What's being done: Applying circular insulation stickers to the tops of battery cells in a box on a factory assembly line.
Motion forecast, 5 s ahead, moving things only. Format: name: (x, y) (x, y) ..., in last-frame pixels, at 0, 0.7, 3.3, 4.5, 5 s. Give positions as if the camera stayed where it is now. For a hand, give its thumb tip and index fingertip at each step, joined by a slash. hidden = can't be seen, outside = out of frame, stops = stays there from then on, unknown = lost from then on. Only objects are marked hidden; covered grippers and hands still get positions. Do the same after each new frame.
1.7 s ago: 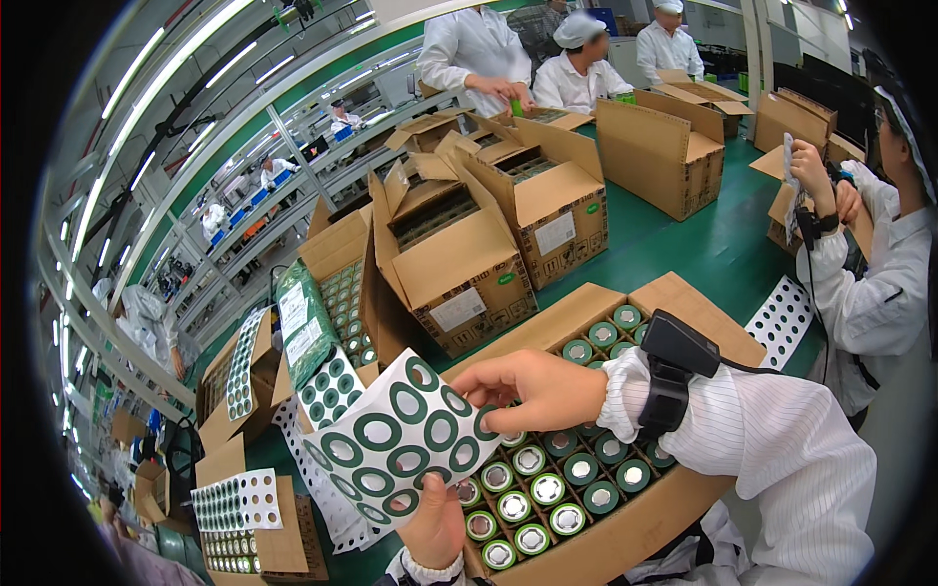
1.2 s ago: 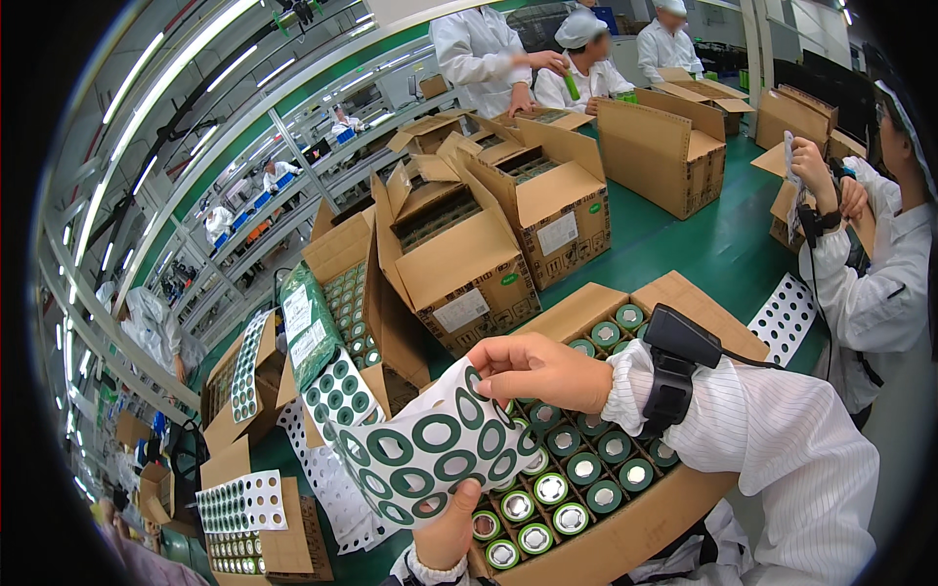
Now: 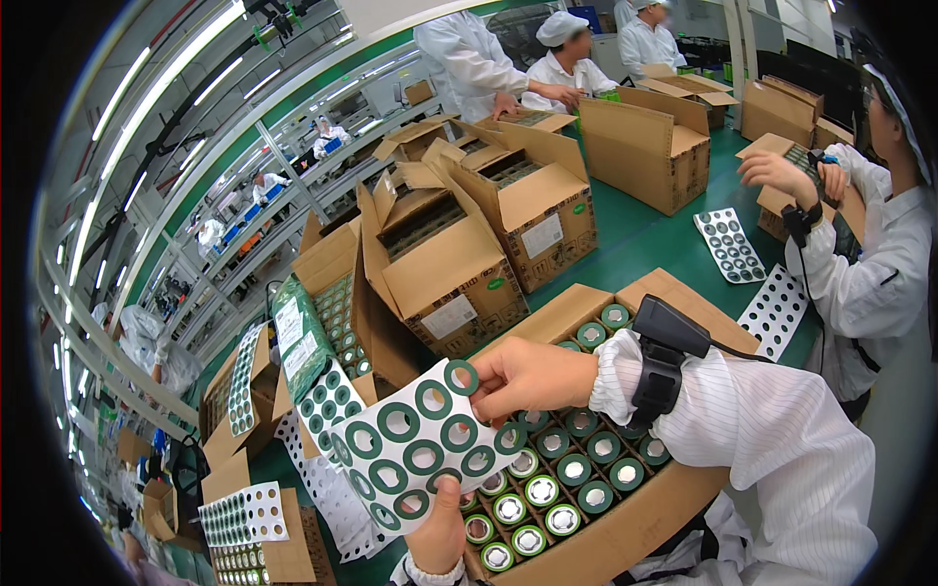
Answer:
white sheet of green ring stickers: (413, 445) (412, 441) (395, 444) stops
green ring sticker: (510, 438) (495, 439) (485, 418) (485, 386) (494, 359)
green ring sticker: (460, 378) (445, 373) (436, 362) hidden hidden
left hand: (450, 483)/(425, 452) (428, 481)/(435, 456) (451, 485)/(434, 463) (450, 443)/(457, 432) (452, 439)/(450, 422)
right hand: (477, 416)/(462, 413) (466, 410)/(449, 397) (493, 399)/(491, 392) (493, 379)/(502, 371) (502, 349)/(514, 340)

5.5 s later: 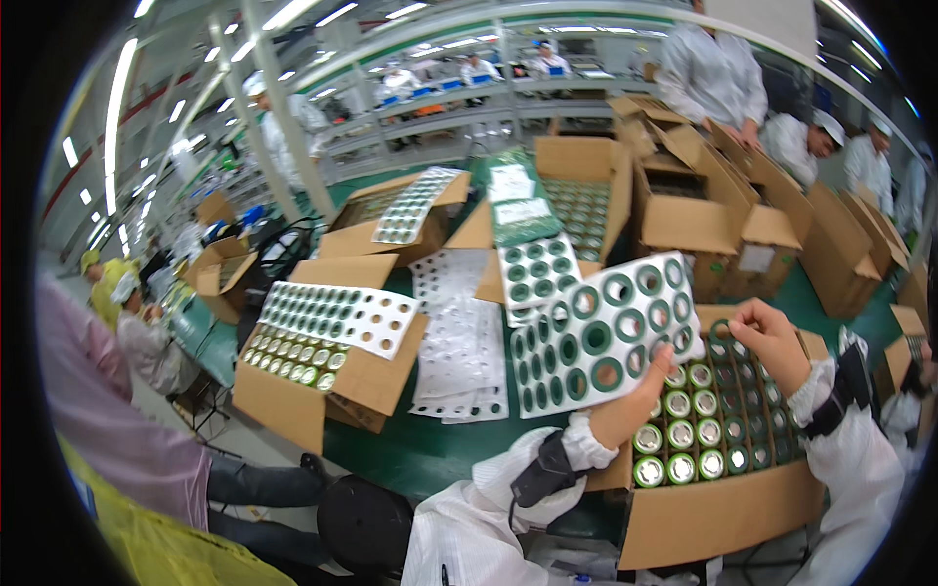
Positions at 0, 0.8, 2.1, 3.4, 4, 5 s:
white sheet of green ring stickers: (604, 335) (615, 323) (622, 320) (609, 314) (592, 313) (615, 326)
green ring sticker: (721, 331) (709, 459) stops
green ring sticker: hidden (684, 302) (685, 300) (664, 302) (645, 304) (674, 315)
green ring sticker: hidden (678, 269) (680, 267) (660, 269) (642, 271) (672, 282)
green ring sticker: hidden (668, 343) (668, 339) (646, 341) (626, 343) (654, 353)
left hand: (667, 352)/(666, 341) (652, 353)/(655, 342) (657, 351)/(660, 339) (626, 344)/(641, 368) (600, 345)/(613, 356) (639, 361)/(643, 360)
right hand: (733, 325)/(737, 328) (718, 458)/(724, 456) (715, 459)/(726, 458) (689, 453)/(701, 431) (686, 334)/(687, 330) (696, 326)/(689, 325)

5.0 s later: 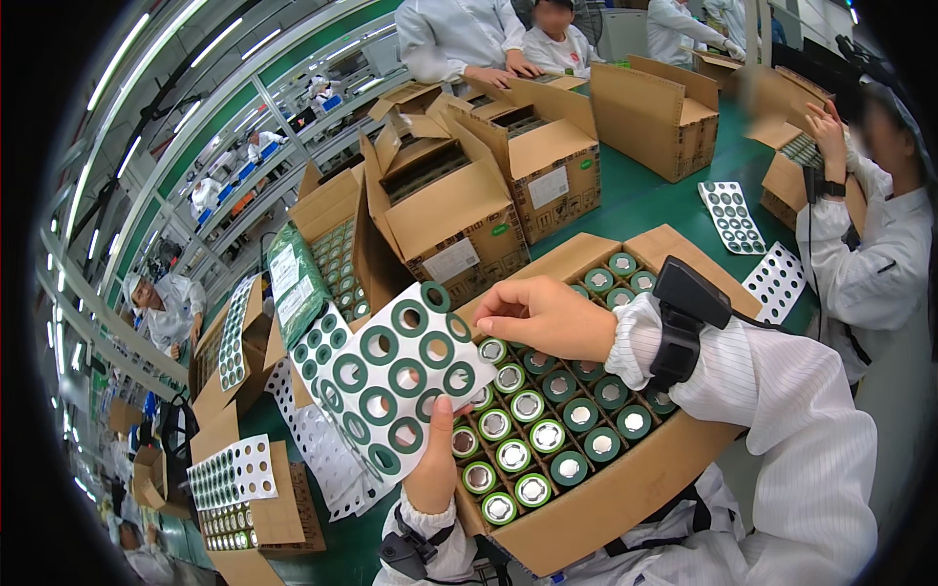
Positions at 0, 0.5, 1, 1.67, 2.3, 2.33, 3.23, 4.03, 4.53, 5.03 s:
white sheet of green ring stickers: (399, 381) (408, 374) (388, 388) (388, 383) (391, 387) (391, 387) (390, 383) (390, 382) (396, 380) (378, 369)
green ring sticker: (459, 328) (475, 329) (488, 355) (547, 434) (549, 439) (549, 440) (548, 435) (549, 435) (553, 434) hidden
green ring sticker: (435, 297) (454, 295) (421, 296) (429, 292) (431, 297) (431, 297) (430, 293) (430, 292) (437, 290) (410, 295)
green ring sticker: (459, 379) (467, 382) (450, 373) (457, 374) (456, 377) (456, 377) (455, 373) (456, 374) (461, 372) (433, 370)
left hand: (442, 400)/(453, 391) (446, 401)/(451, 388) (435, 394)/(447, 385) (443, 394)/(448, 384) (444, 398)/(450, 389) (445, 400)/(451, 391) (443, 394)/(451, 384) (444, 395)/(449, 384) (450, 395)/(453, 384) (428, 410)/(427, 385)
right hand: (485, 328)/(484, 326) (482, 316)/(478, 316) (506, 354)/(514, 352) (553, 418)/(563, 409) (554, 421)/(563, 413) (555, 422)/(564, 414) (553, 417)/(562, 409) (556, 418)/(564, 408) (562, 417)/(569, 411) (540, 436)/(536, 420)

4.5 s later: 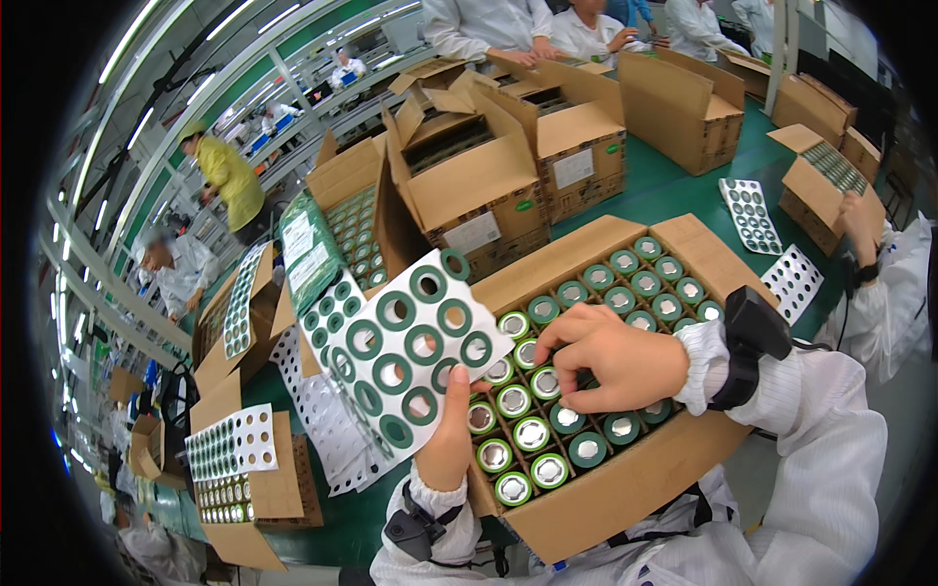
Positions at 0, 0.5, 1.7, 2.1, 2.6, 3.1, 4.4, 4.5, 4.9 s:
white sheet of green ring stickers: (407, 355) (386, 344) (422, 354) (424, 364) (435, 361) (427, 364) (403, 362) stops
green ring sticker: (454, 264) (421, 270) (474, 273) (502, 270) (525, 254) (523, 256) (546, 383) stops
green ring sticker: (475, 349) (442, 348) (486, 359) (506, 360) (516, 313) (501, 311) (470, 352) stops
left hand: (463, 372)/(466, 361) (436, 388)/(435, 363) (466, 380)/(470, 370) (483, 390)/(472, 367) (508, 376)/(506, 346) (496, 372)/(489, 344) (455, 375)/(464, 372) stops
right hand: (574, 400)/(582, 394) (551, 419)/(548, 402) (501, 278)/(496, 277) (511, 261)/(506, 262) (531, 248)/(534, 251) (540, 247)/(544, 249) (549, 367)/(554, 360) stops

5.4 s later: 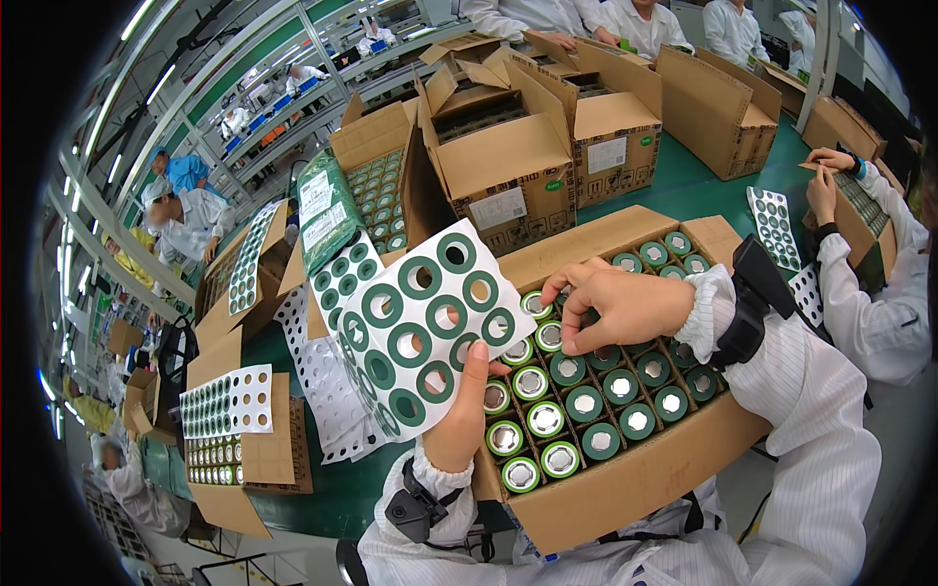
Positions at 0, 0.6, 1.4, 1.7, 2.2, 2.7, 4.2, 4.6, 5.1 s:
white sheet of green ring stickers: (427, 328) (427, 328) (427, 329) (426, 328) (422, 330) (453, 333) (469, 298) (452, 277) (462, 284)
green ring sticker: (498, 327) (499, 326) (498, 328) (497, 327) (494, 329) (528, 344) hidden hidden hidden
left hand: (478, 347)/(487, 345) (482, 346)/(491, 341) (480, 349)/(490, 346) (480, 348)/(489, 348) (476, 348)/(488, 346) (507, 369)/(496, 342) (471, 380)/(474, 370) (464, 364)/(470, 378) (462, 375)/(457, 360)
right hand: (574, 356)/(581, 345) (573, 355)/(580, 345) (572, 348)/(582, 343) (575, 349)/(579, 348) (568, 382)/(583, 367) (536, 315)/(542, 285) (547, 271)/(550, 255) (545, 264)/(544, 247) (553, 276)/(533, 261)

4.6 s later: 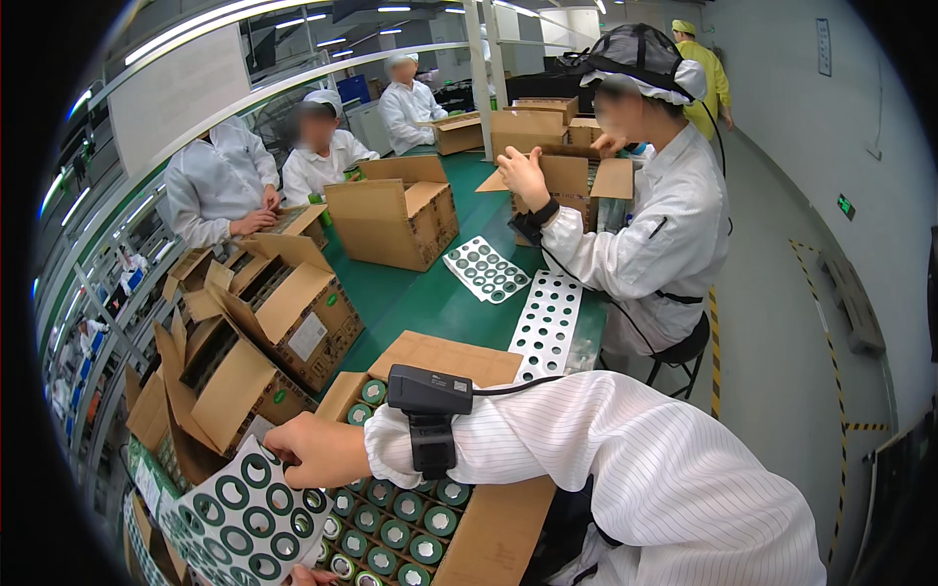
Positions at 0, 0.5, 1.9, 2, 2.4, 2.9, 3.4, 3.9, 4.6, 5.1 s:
white sheet of green ring stickers: (246, 520) (256, 521) (245, 568) (243, 563) (250, 556) (242, 570) stops
green ring sticker: hidden hidden (307, 526) (304, 525) (308, 522) (295, 532) (305, 530) (303, 522) (304, 539) (346, 510)
left hand: (303, 571)/(319, 576) (311, 578)/(301, 569) (296, 566)/(283, 556) (292, 565)/(276, 555) (301, 560)/(285, 549) (293, 568)/(280, 552) (280, 578)/(265, 564) (294, 573)/(276, 558) (278, 561)/(267, 550) (283, 565)/(271, 553)
right hand: (290, 477)/(285, 462) (297, 484)/(284, 477) (289, 519)/(277, 509) (284, 515)/(273, 502) (284, 505)/(275, 495) (287, 522)/(279, 511) (305, 529)/(301, 518) (305, 522)/(284, 514) (306, 535)/(299, 527) (342, 498)/(346, 491)

